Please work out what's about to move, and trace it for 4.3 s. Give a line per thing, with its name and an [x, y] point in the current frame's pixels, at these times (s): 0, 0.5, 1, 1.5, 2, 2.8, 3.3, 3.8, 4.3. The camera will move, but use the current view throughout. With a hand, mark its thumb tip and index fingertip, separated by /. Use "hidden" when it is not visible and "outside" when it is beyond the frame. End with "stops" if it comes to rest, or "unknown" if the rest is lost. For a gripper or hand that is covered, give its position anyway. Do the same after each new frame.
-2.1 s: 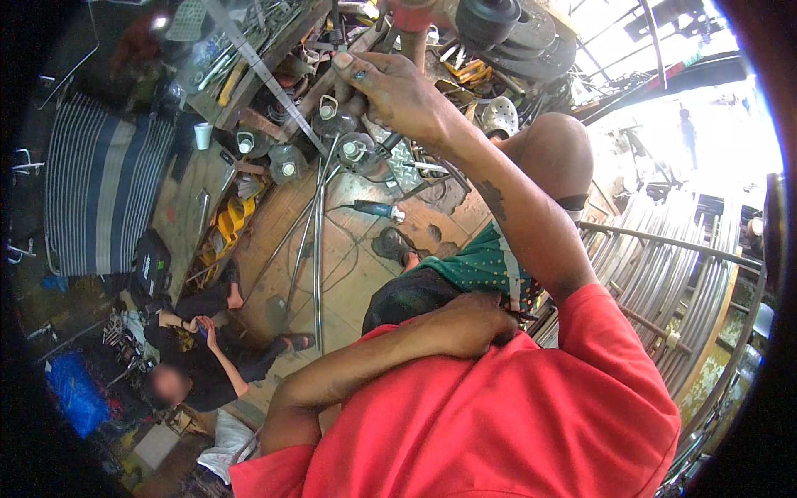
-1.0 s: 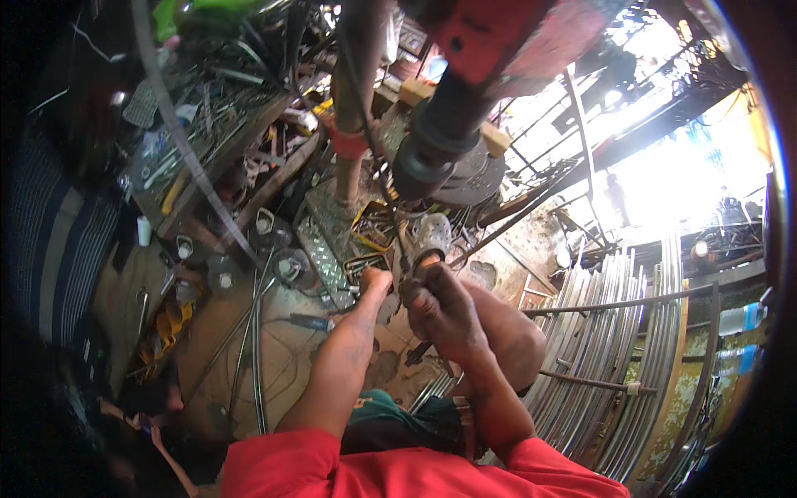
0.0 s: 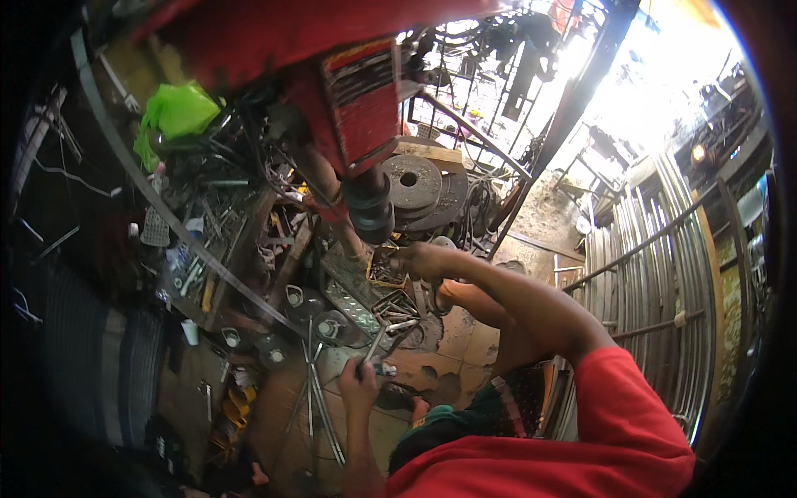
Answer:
short shiny metal bar: [371, 347] [313, 374] [387, 288] [434, 228] [426, 194] [423, 212] [431, 198] [424, 202] [426, 188]
long black cable with metal rod end: [394, 250] [420, 202] stops
left hand: [368, 363]/[368, 360] [299, 364]/[313, 352] [407, 312]/[400, 284] [426, 234]/[417, 219] [444, 220]/[428, 220] [435, 223]/[420, 222] [439, 219]/[429, 219] [429, 230]/[422, 224] [430, 225]/[421, 215]
right hand: [394, 269]/[399, 269] [426, 200]/[426, 218] [426, 202]/[424, 212] [428, 206]/[428, 210] [425, 206]/[427, 211] [424, 205]/[425, 207] [424, 204]/[425, 210] [426, 202]/[425, 213] [426, 201]/[434, 229]

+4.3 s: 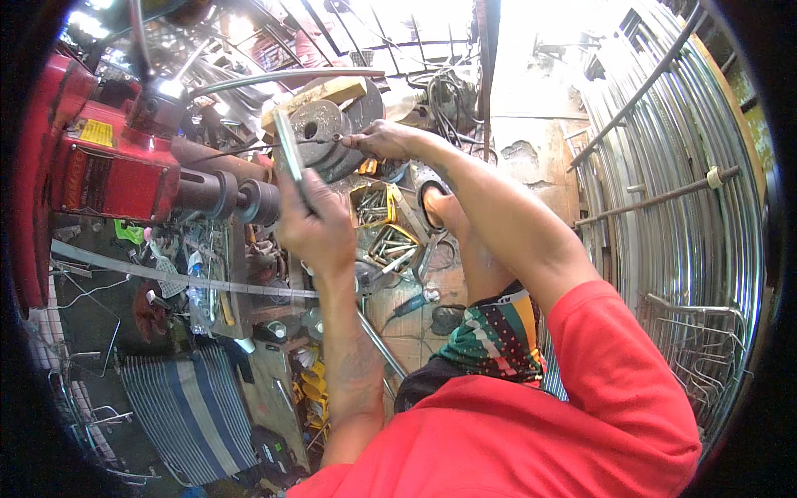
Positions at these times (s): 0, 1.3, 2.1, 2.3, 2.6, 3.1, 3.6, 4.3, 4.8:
short shiny metal bar: [290, 148] [247, 158] [242, 158] [234, 156] [254, 144] [267, 132] [257, 132] [271, 157] [273, 180]
long black cable with metal rod end: [336, 138] [308, 152] [302, 162] [296, 157] [302, 151] [311, 149] [305, 148] [318, 148] [318, 148]
left hand: [310, 183]/[304, 174] [283, 148]/[294, 155] [276, 163]/[283, 158] [273, 155]/[285, 154] [284, 145]/[287, 153] [299, 128]/[293, 141] [286, 127]/[294, 133] [309, 133]/[307, 132] [310, 137]/[306, 134]
right hand: [343, 140]/[372, 160] [317, 142]/[331, 186] [314, 158]/[316, 171] [311, 155]/[307, 155] [313, 154]/[323, 153] [318, 158]/[324, 153] [320, 152]/[320, 155] [325, 153]/[327, 155] [339, 148]/[345, 148]

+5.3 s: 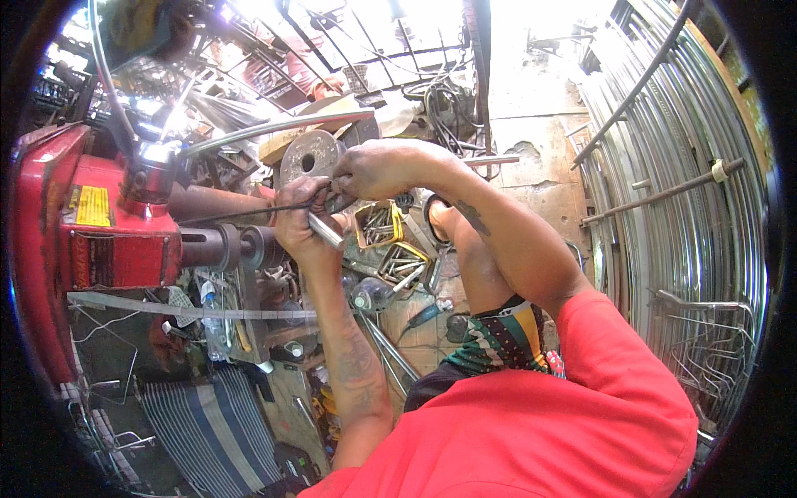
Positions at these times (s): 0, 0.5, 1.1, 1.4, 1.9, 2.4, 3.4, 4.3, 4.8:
short shiny metal bar: [323, 229] [311, 227] [284, 225] [285, 235] [286, 233] [288, 244] [282, 246] [296, 182] [309, 157]
long black cable with metal rod end: [329, 189] [322, 180] [313, 173] [304, 170] [290, 169] [279, 176] [280, 181] [330, 153] [337, 163]
left hand: [317, 189]/[319, 182] [314, 185]/[315, 177] [302, 179]/[301, 170] [298, 181]/[293, 173] [285, 179]/[285, 172] [278, 193]/[275, 184] [272, 190]/[275, 181] [311, 157]/[311, 164] [320, 152]/[317, 174]
right hand: [344, 188]/[341, 184] [348, 187]/[359, 185] [348, 179]/[346, 173] [334, 176]/[336, 166] [320, 178]/[311, 158] [296, 184]/[297, 173] [293, 186]/[298, 175] [335, 152]/[344, 150] [350, 161]/[350, 157]

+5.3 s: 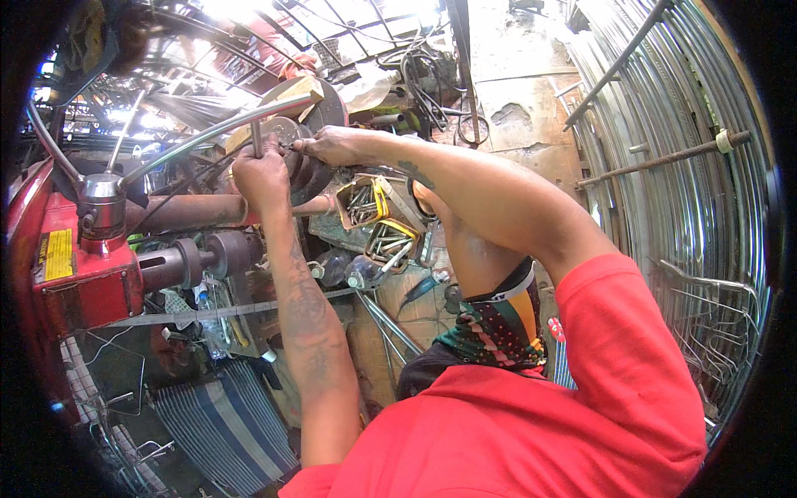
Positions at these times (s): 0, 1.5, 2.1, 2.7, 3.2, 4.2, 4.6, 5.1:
short shiny metal bar: [258, 141] [276, 177] [267, 191] [217, 236] [253, 214] [275, 148] [282, 148] [278, 136]
long black cable with metal rod end: [289, 147] [296, 149] [304, 147] [303, 151] [299, 155] [304, 150] [313, 153] [302, 146]
left hand: [274, 133]/[275, 150] [295, 195]/[283, 183] [274, 214]/[275, 203] [254, 243]/[264, 230] [272, 235]/[253, 220] [283, 148]/[283, 146] [292, 151]/[290, 155] [288, 140]/[288, 145]
right hand: [297, 153]/[309, 156] [305, 149]/[329, 164] [309, 144]/[320, 156] [307, 148]/[318, 156] [303, 151]/[323, 149] [322, 152]/[322, 141] [326, 156]/[321, 142] [301, 152]/[319, 155]

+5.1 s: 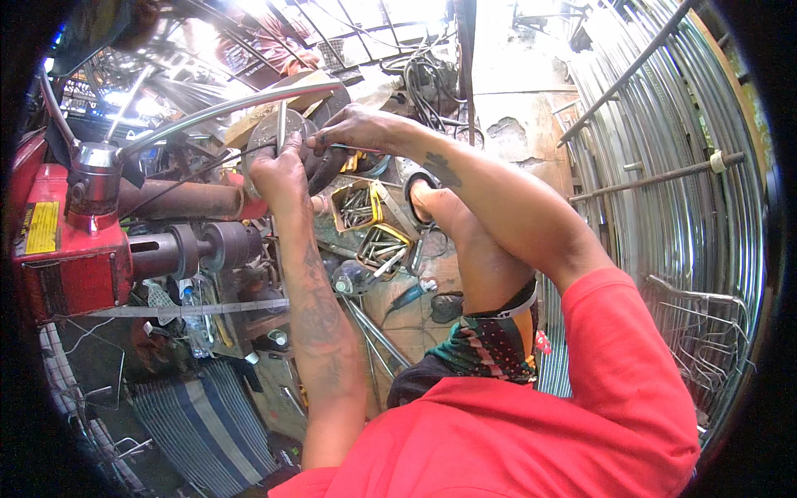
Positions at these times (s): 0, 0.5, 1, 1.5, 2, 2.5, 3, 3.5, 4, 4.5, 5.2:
short shiny metal bar: [283, 128] [288, 134] [282, 132] [294, 151] [286, 161] [296, 160] [283, 172] [293, 162] [248, 173] [282, 166] [289, 183]
left hand: [294, 133]/[293, 138] [296, 137]/[282, 162] [292, 135]/[278, 161] [285, 160]/[295, 175] [297, 185]/[283, 176] [302, 180]/[284, 164] [294, 190]/[279, 178] [302, 186]/[289, 177] [285, 195]/[261, 181] [292, 190]/[280, 180] [295, 200]/[285, 188]
right hand: [307, 146]/[323, 152] [326, 151]/[328, 137] [312, 143]/[317, 138] [308, 140]/[325, 136] [309, 145]/[324, 140] [310, 146]/[323, 142] [309, 145]/[323, 144] [311, 149]/[334, 143] [307, 149]/[325, 140] stops

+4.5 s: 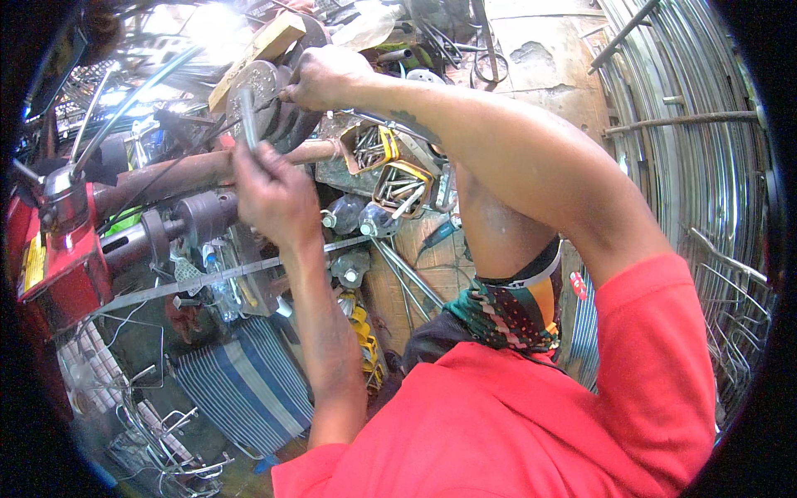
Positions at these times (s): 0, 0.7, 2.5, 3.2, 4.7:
short shiny metal bar: [249, 122] [263, 138] [254, 114] [265, 109] [273, 89]
long black cable with metal rod end: [279, 96] [289, 99] [283, 93] [286, 96] [299, 85]
left hand: [262, 146]/[253, 137] [270, 155]/[262, 144] [265, 128]/[266, 131] [284, 128]/[266, 127] [290, 111]/[274, 107]
right hand: [283, 96]/[310, 85] [284, 102]/[297, 93] [291, 96]/[296, 87] [305, 92]/[309, 81] [298, 88]/[322, 78]

